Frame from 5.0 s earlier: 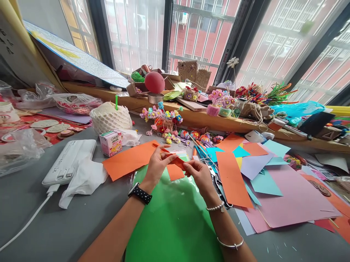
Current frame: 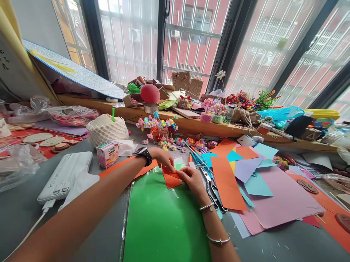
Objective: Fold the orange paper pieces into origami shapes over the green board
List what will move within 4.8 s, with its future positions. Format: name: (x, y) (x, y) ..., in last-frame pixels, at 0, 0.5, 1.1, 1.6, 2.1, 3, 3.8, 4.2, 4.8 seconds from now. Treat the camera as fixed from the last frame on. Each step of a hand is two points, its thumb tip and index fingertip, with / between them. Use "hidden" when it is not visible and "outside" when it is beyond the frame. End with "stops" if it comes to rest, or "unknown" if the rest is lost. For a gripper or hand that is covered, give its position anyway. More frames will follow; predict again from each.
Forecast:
left hand: (176, 162)/(175, 162) (167, 169)/(166, 166) (178, 170)/(175, 166) (177, 170)/(174, 167) (177, 171)/(175, 163) (178, 168)/(176, 169) (176, 168)/(175, 170) (179, 181)/(178, 177) (177, 174)/(176, 177)
right hand: (178, 172)/(179, 175) (178, 171)/(178, 175) (179, 171)/(178, 174) (181, 169)/(180, 172) (180, 171)/(179, 171) (177, 170)/(177, 176) (173, 175)/(172, 180) (180, 169)/(178, 170) (184, 167)/(182, 167)

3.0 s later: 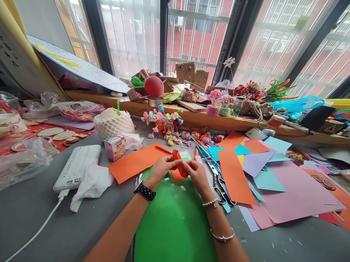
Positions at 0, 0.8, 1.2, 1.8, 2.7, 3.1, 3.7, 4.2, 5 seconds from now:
small orange paper piece: (178, 162) (178, 162) (182, 171) (183, 166) stops
left hand: (184, 161)/(182, 163) (182, 161)/(180, 163) (186, 174)/(184, 171) (183, 168)/(182, 171) (178, 168)/(182, 163) (181, 165)/(182, 164) stops
right hand: (183, 163)/(183, 169) (179, 168)/(178, 173) (186, 162)/(184, 164) (191, 161)/(188, 161) (188, 165)/(186, 164) (188, 164)/(186, 163) (185, 164)/(184, 165) (186, 163)/(185, 163) (187, 162)/(185, 164)

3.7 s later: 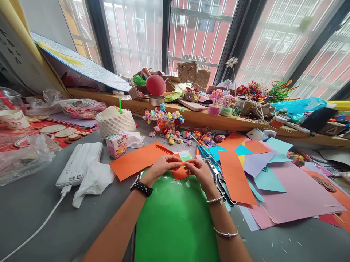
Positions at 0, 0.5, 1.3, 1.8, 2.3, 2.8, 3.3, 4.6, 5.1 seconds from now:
left hand: (184, 165)/(183, 163) (184, 163)/(181, 162) (184, 163)/(184, 162) (183, 161)/(181, 161) (182, 159)/(180, 158) (181, 158)/(180, 159) (182, 160)/(181, 158) (185, 163)/(183, 165) (181, 161)/(179, 164)

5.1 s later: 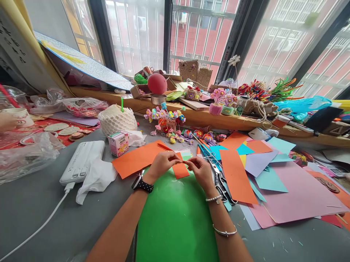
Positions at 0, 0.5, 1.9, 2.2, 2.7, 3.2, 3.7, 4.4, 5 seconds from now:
small orange paper piece: (183, 162) (184, 159) (184, 160) (183, 159) (182, 159) (162, 152) stops
small orange paper piece: (180, 170) (180, 170) (180, 170) (180, 170) (180, 170) (180, 170) (180, 166) (181, 176) (184, 153)
left hand: (182, 160)/(180, 162) (181, 159)/(180, 159) (182, 159)/(182, 157) (180, 157)/(181, 158) (180, 157)/(179, 157) (159, 140)/(154, 133) (180, 171)/(179, 153) (181, 172)/(179, 164) (178, 152)/(175, 152)
right hand: (187, 161)/(187, 163) (190, 160)/(190, 161) (190, 160)/(189, 162) (189, 160)/(189, 161) (191, 159)/(190, 162) (195, 158)/(195, 161) (195, 158)/(194, 161) stops

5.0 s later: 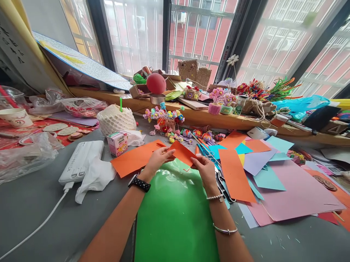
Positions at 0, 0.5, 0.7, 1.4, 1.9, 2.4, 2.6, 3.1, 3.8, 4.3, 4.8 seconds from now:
small orange paper piece: (183, 153) (181, 157) (180, 157) (183, 173) (184, 172) (185, 173) (185, 173) (186, 173) (184, 167) (181, 159) (181, 159)
left hand: (177, 152)/(174, 151) (175, 149)/(180, 155) (175, 149)/(179, 156) (190, 169)/(187, 174) (190, 170)/(189, 172) (189, 171)/(190, 172) (189, 171)/(190, 172) (190, 170)/(186, 174) (187, 164)/(183, 168) (184, 158)/(181, 162) (184, 156)/(181, 162)
right hand: (192, 158)/(191, 159) (190, 162)/(183, 155) (188, 164)/(179, 157) (186, 160)/(184, 163) (188, 159)/(185, 163) (187, 159)/(185, 163) (187, 159)/(186, 164) (187, 159)/(188, 165) (186, 160)/(185, 163) stops

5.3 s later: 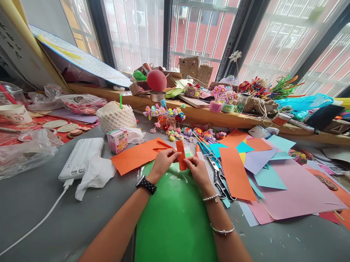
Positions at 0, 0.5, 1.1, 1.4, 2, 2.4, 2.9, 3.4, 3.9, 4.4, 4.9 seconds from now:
left hand: (183, 153)/(180, 158) (185, 156)/(182, 159) (183, 160)/(183, 160) (182, 159)/(182, 160) (183, 160)/(183, 161) (178, 154)/(178, 156) (179, 155)/(181, 150) (182, 160)/(183, 160) (177, 154)/(177, 155) (180, 155)/(181, 156) (179, 154)/(181, 151)
right hand: (185, 159)/(184, 163) (189, 157)/(188, 160) (187, 160)/(185, 162) (193, 157)/(191, 159) (186, 160)/(184, 162) (193, 158)/(191, 159) (192, 158)/(189, 158) (186, 160)/(185, 162) (202, 155)/(199, 156) (189, 158)/(188, 160) (189, 159)/(188, 160)

